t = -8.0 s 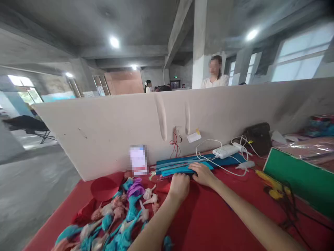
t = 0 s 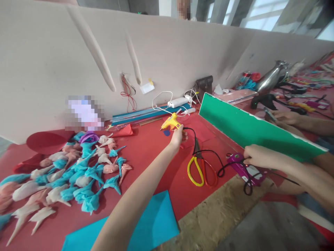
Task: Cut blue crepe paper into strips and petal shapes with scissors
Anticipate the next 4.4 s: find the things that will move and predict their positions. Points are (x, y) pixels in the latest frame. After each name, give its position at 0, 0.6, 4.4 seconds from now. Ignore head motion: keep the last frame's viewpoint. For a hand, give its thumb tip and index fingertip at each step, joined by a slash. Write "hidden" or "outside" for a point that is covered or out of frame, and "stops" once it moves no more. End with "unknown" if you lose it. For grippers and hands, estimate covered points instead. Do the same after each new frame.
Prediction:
folded blue crepe paper sheet: (146, 224) (146, 224) (129, 229)
yellow glue gun with black cord: (172, 123) (173, 124) (181, 131)
left hand: (183, 125)/(184, 126) (184, 124)/(185, 125) outside/(137, 227)
right hand: (238, 159)/(241, 160) (207, 156)/(207, 150) (144, 168)/(147, 169)

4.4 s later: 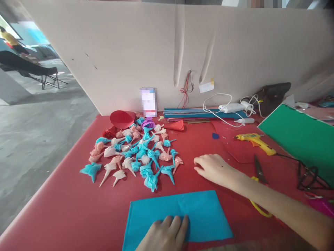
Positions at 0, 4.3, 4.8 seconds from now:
folded blue crepe paper sheet: (177, 217) (176, 206) (176, 206)
thin wooden stick: hidden (181, 81) (184, 148)
right hand: (196, 165)/(198, 168) (185, 94)/(184, 92) (174, 131)/(171, 129)

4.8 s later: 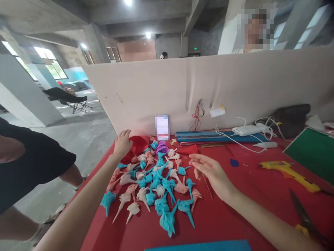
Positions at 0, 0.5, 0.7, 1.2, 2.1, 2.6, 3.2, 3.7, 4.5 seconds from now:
wide red paper cone: (137, 144) (142, 140) (171, 176) (190, 209) (195, 198) (192, 184) (193, 180) stops
thin wooden stick: (205, 181) (219, 183) (243, 205) (239, 210) (232, 220) (238, 226) (242, 231) (239, 228) (242, 233)
left hand: (135, 137)/(134, 131) (132, 136)/(137, 132) (152, 178)/(160, 163) (163, 192)/(171, 173) (180, 199)/(182, 178) (218, 229)/(219, 235) (222, 220)/(221, 236) (218, 215)/(217, 232) (232, 225)/(225, 237)
right hand: (193, 161)/(189, 158) (236, 194)/(222, 199) (225, 195)/(216, 187) unknown

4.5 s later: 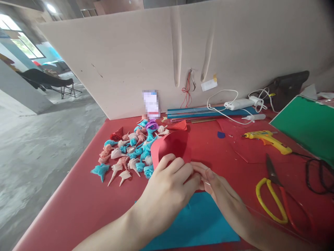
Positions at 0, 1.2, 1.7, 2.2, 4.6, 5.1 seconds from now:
scissors with yellow and red handles: (274, 180) hidden hidden hidden (291, 181) (257, 179)
wide red paper cone: (171, 147) (150, 120) (138, 121) (127, 121) stops
thin wooden stick: (208, 183) (95, 133) (79, 130) (101, 128) (181, 153) (200, 149)
left hand: (198, 177)/(193, 187) (102, 138)/(107, 143) (86, 134)/(91, 140) (106, 136)/(110, 142) (187, 161)/(183, 165) (205, 149)/(199, 158)
right hand: (205, 171)/(189, 165) (148, 123)/(150, 120) unknown

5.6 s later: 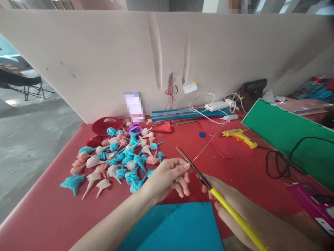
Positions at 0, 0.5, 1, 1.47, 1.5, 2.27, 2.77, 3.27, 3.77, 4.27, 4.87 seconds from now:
scissors with yellow and red handles: (208, 185) (206, 185) (203, 180) (206, 172) (209, 170) (219, 170) stops
thin wooden stick: (191, 164) (192, 167) (179, 187) (174, 194) (173, 194) (173, 173) (173, 177) (171, 175) (184, 175) (183, 176) (181, 172)
short thin wooden stick piece: hidden hidden hidden (194, 154) (194, 154) (194, 155) (191, 149) (188, 147) (187, 171) (183, 172) (183, 160)
left hand: (195, 164)/(187, 172) (195, 168)/(190, 174) (193, 174)/(195, 182) (183, 176)/(185, 183) (182, 174)/(184, 182) (181, 168)/(188, 175) (179, 165)/(187, 172) (175, 163)/(183, 166) (188, 176)/(196, 173) (190, 177)/(187, 186) (186, 174)/(183, 192)
right hand: (210, 193)/(199, 182) (209, 198)/(199, 183) (211, 198)/(211, 203) (207, 179)/(215, 185) (210, 177)/(216, 184) (192, 149)/(193, 145) (182, 150)/(184, 145) (181, 143)/(183, 142) (188, 170)/(189, 172) (184, 173)/(184, 177) (180, 170)/(180, 174)

